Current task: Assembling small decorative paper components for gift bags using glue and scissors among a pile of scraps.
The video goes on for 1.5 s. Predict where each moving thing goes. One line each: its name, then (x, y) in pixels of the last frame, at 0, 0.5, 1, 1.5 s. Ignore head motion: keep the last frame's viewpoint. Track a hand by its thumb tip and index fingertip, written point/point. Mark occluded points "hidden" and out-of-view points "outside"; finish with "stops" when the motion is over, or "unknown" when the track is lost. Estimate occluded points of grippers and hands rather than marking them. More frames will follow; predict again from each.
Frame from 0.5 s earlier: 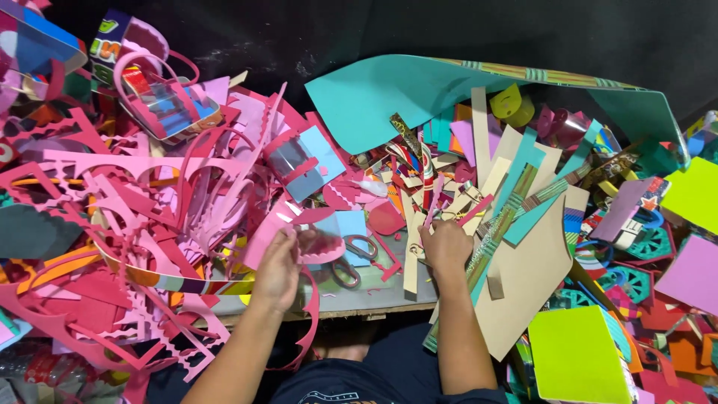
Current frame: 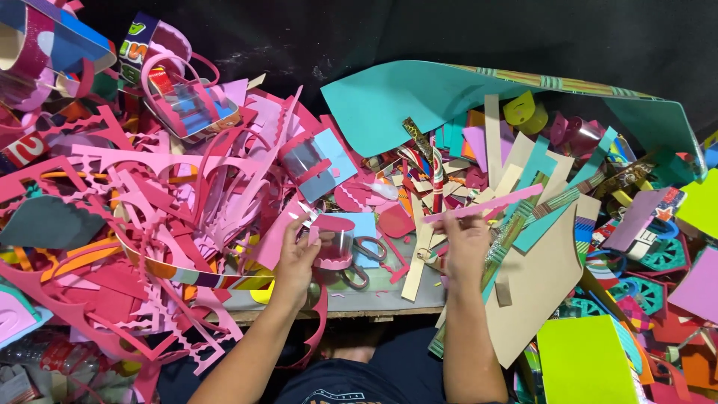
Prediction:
light pink foam strip: (484, 205) (399, 226) (396, 236) (395, 238)
left hand: (319, 241)/(306, 214) (339, 247)/(338, 225) (348, 254)/(345, 230) (346, 251)/(344, 233)
right hand: (447, 213)/(452, 214) (376, 233)/(383, 226) (362, 243)/(371, 236) (358, 243)/(366, 237)

